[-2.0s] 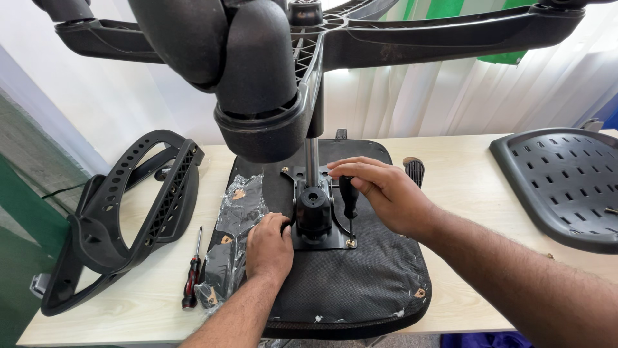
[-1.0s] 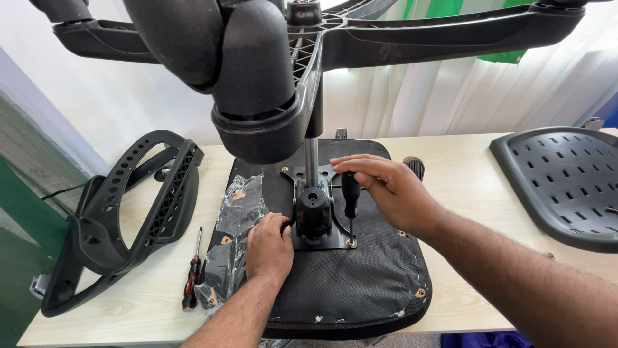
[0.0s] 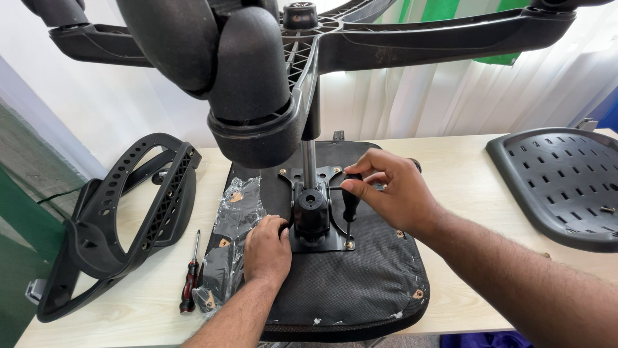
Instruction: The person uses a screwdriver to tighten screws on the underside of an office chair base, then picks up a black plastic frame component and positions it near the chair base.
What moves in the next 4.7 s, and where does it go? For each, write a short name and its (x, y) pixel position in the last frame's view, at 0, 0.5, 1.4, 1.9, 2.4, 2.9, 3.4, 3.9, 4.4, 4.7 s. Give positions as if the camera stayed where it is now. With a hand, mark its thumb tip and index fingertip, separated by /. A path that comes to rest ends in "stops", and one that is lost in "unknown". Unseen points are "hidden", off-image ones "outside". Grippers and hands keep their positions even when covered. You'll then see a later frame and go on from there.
right hand: (346, 183)/(351, 179) (357, 177)/(338, 171) (360, 189)/(343, 167) (354, 185)/(343, 171) (354, 187)/(340, 174) (356, 187)/(338, 176) (351, 184)/(340, 169) (353, 184)/(365, 170) (355, 180)/(357, 171) (355, 183)/(356, 174)

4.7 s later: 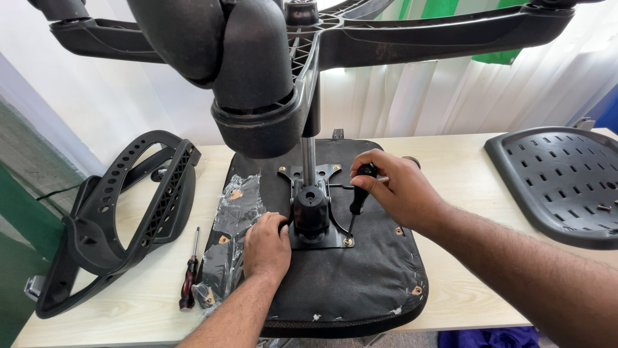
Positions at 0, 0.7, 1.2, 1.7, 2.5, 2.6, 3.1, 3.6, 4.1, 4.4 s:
left hand: (286, 228)/(283, 221) (282, 214)/(279, 222) (357, 220)/(353, 213) (359, 214)/(357, 218) (366, 209)/(351, 200) (363, 209)/(349, 201) (365, 215)/(346, 197) (357, 212)/(350, 203) (363, 218)/(346, 199) (362, 213)/(348, 200)
right hand: (355, 180)/(356, 171) (352, 179)/(344, 168) (339, 186)/(349, 168) (350, 176)/(339, 168) (355, 170)/(351, 157) (356, 167)/(342, 153) (345, 182)/(349, 163) (350, 176)/(335, 165) (352, 180)/(343, 161) (352, 180)/(350, 160)

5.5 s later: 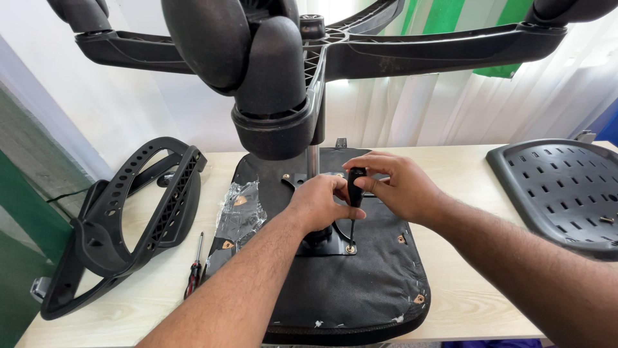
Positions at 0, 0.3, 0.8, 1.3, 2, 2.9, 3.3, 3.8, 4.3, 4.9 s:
left hand: (364, 220)/(350, 206) (361, 220)/(355, 207) (364, 221)/(353, 209) (365, 228)/(353, 215) (365, 226)/(354, 211) (365, 233)/(354, 213) (366, 236)/(350, 218) (365, 234)/(351, 216) (364, 231)/(350, 218) (361, 230)/(355, 221)
right hand: (357, 184)/(346, 168) (359, 178)/(345, 168) (352, 184)/(347, 171) (360, 186)/(345, 180) (367, 182)/(353, 176) (364, 194)/(350, 183) (360, 197)/(344, 187) (362, 190)/(354, 174) (362, 192)/(344, 180) (362, 194)/(348, 177)

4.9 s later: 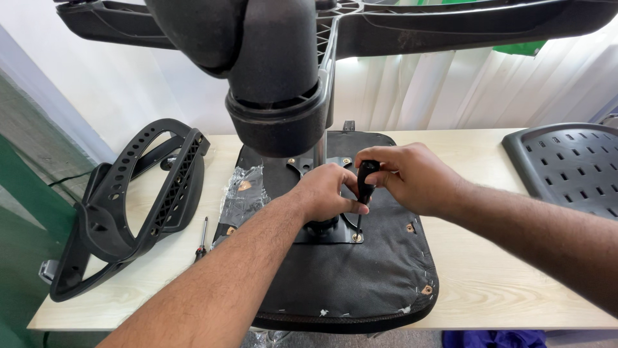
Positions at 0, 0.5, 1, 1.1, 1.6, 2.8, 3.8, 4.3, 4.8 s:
black-handled screwdriver: (364, 193) (368, 195) (367, 194) (366, 193) (366, 193) hidden (398, 187) (395, 240) (402, 245)
left hand: (366, 216)/(360, 206) (367, 217)/(366, 204) (371, 216)/(364, 201) (371, 217)/(363, 202) (370, 217)/(364, 204) (377, 213)/(357, 202) (372, 204)/(364, 177) (333, 246)/(336, 248) (305, 244)/(302, 234)
right hand: (368, 179)/(354, 161) (372, 183)/(361, 169) (368, 178)/(357, 160) (367, 177)/(356, 161) (369, 179)/(354, 162) (368, 178)/(365, 164) (420, 161)/(417, 161) (443, 227)/(429, 231) (419, 261)/(422, 254)

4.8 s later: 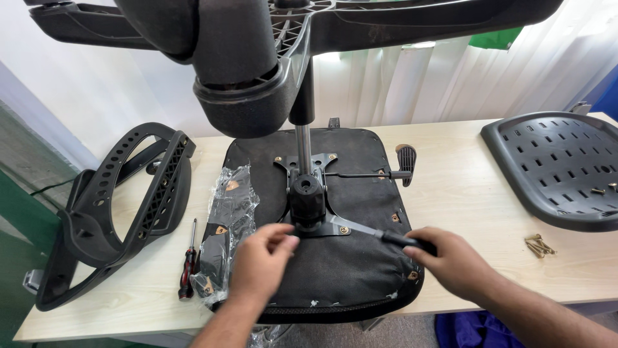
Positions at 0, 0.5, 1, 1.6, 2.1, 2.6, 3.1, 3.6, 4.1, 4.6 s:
black-handled screwdriver: (384, 235) (454, 221) (425, 215) (424, 210) (435, 208) (435, 231) (435, 231) (435, 231) (435, 231) (440, 225)
red and black screwdriver: (189, 262) (190, 258) (179, 251) (211, 243) (367, 251) (429, 280) (439, 282) (474, 244) (467, 231) (491, 229)
left hand: (291, 240)/(289, 230) (191, 276)/(178, 274) (187, 269)/(175, 270) (215, 255)/(201, 254) (340, 252)/(325, 247) (424, 288)/(395, 272) (371, 315)/(353, 283) (360, 318)/(354, 281) (368, 309)/(359, 278) (361, 296)/(355, 282)
right hand: (404, 250)/(408, 244) (452, 237)/(455, 246) (424, 225)/(440, 234) (417, 223)/(438, 221) (423, 212)/(422, 219) (395, 240)/(390, 239) (425, 258)/(423, 249) (461, 235)/(465, 228) (455, 224)/(462, 220) (425, 236)/(421, 218)

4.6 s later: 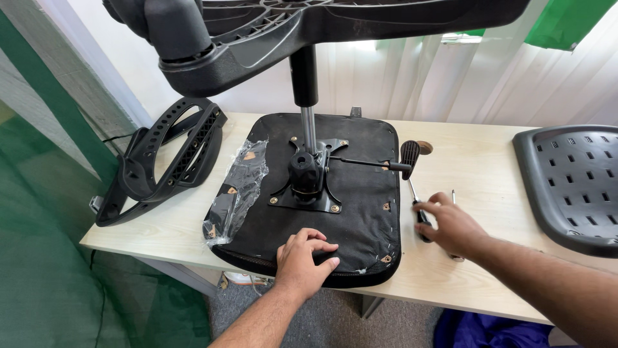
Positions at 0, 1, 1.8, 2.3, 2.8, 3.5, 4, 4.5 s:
black-handled screwdriver: (419, 212) (481, 197) (467, 199) stops
black office chair seat with wheeled base: (310, 160) (310, 160) (310, 160) (315, 158) (309, 171) (287, 180) (299, 185) (290, 181)
black plastic backrest frame: (164, 158) (164, 158) (164, 158) (164, 158) (164, 158) (139, 164) (150, 157) (150, 157)
left hand: (336, 263)/(335, 251) (338, 261)/(337, 248) (312, 241)/(287, 219) (309, 238)/(282, 216) (264, 237)/(254, 207) (227, 218)/(232, 191) (224, 200)/(232, 178) (234, 219)/(225, 195)
right hand: (420, 228)/(421, 212) (475, 222)/(475, 208) (392, 183)/(392, 155) (388, 169)/(387, 166) (369, 209)/(374, 211) (309, 245)/(322, 254) (286, 270)/(305, 268) (303, 273)/(312, 278)

